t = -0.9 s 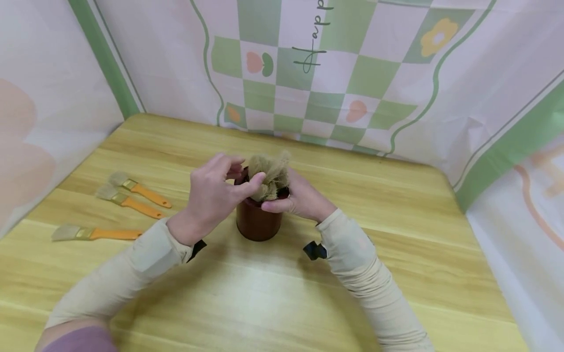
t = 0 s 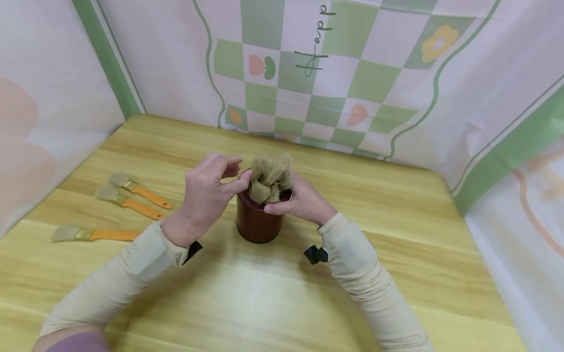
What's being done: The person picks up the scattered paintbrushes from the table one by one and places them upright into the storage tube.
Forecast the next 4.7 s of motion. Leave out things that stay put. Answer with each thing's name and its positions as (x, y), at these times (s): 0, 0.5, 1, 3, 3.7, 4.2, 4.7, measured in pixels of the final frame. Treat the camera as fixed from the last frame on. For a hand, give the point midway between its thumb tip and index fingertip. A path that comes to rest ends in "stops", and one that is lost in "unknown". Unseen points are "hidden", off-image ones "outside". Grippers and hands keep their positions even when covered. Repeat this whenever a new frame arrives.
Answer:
orange-handled paintbrush: (140, 190) (140, 190) (140, 190) hidden (157, 198) (176, 164) (190, 144)
left hand: (256, 168) (244, 164) (181, 176) (155, 188) (165, 191) (182, 167) (197, 151)

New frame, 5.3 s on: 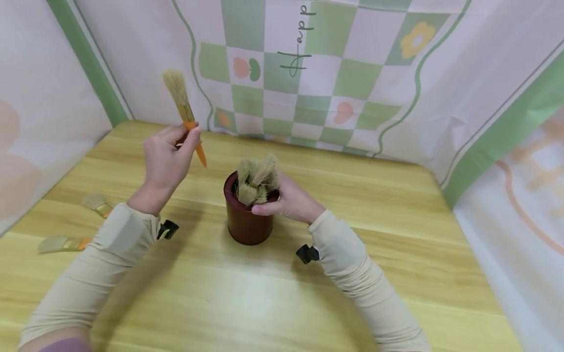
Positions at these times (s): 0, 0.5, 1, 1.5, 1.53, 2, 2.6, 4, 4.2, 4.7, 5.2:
orange-handled paintbrush: (188, 117) (206, 123) (222, 134) (232, 144) (232, 145) (233, 147) hidden hidden hidden hidden hidden
left hand: (210, 131) (234, 139) (248, 148) (255, 156) (255, 156) (256, 158) (251, 151) (244, 170) (241, 170) (221, 174) (154, 206)

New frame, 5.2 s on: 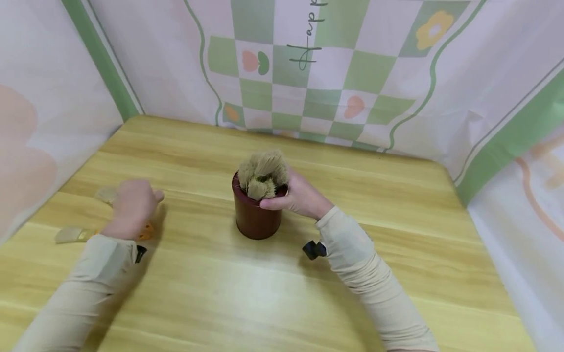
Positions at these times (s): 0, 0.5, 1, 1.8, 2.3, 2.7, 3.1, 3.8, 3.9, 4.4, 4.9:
orange-handled paintbrush: (109, 197) (129, 213) (130, 216) (142, 206) (165, 144) (206, 138) (233, 146) (244, 158) (249, 162) (248, 176) (247, 177)
left hand: (164, 201) (138, 209) (143, 213) (158, 208) (186, 159) (230, 158) (251, 167) (255, 168) (255, 169) (252, 176) (253, 182)

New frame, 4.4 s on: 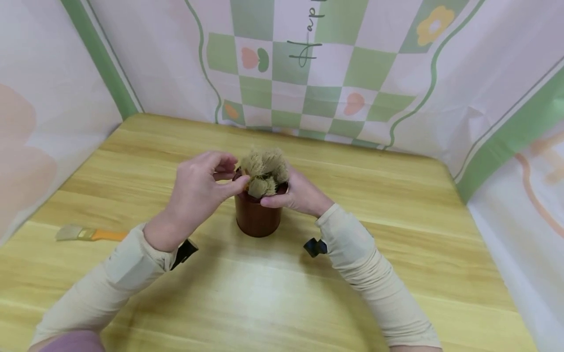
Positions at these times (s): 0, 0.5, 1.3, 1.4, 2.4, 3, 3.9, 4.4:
orange-handled paintbrush: (96, 235) (96, 235) (96, 235) (96, 235) (96, 235) (96, 235) (114, 231) (140, 218)
left hand: (253, 174) (254, 180) (228, 175) (224, 175) (199, 197) (132, 232) (130, 233) (156, 222)

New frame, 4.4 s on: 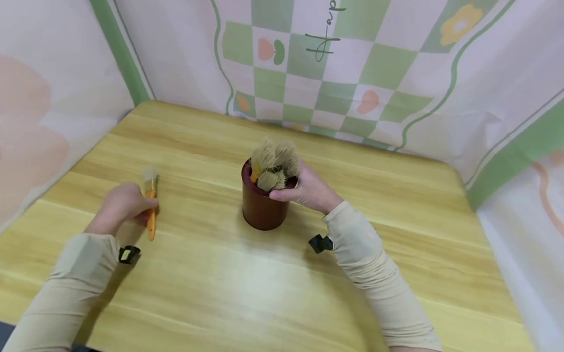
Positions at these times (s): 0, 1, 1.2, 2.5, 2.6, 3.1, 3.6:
orange-handled paintbrush: (152, 203) (213, 152) (223, 151) (260, 158) (257, 154) (261, 161) (261, 169)
left hand: (165, 209) (235, 168) (245, 166) (269, 166) (270, 162) (267, 170) (265, 174)

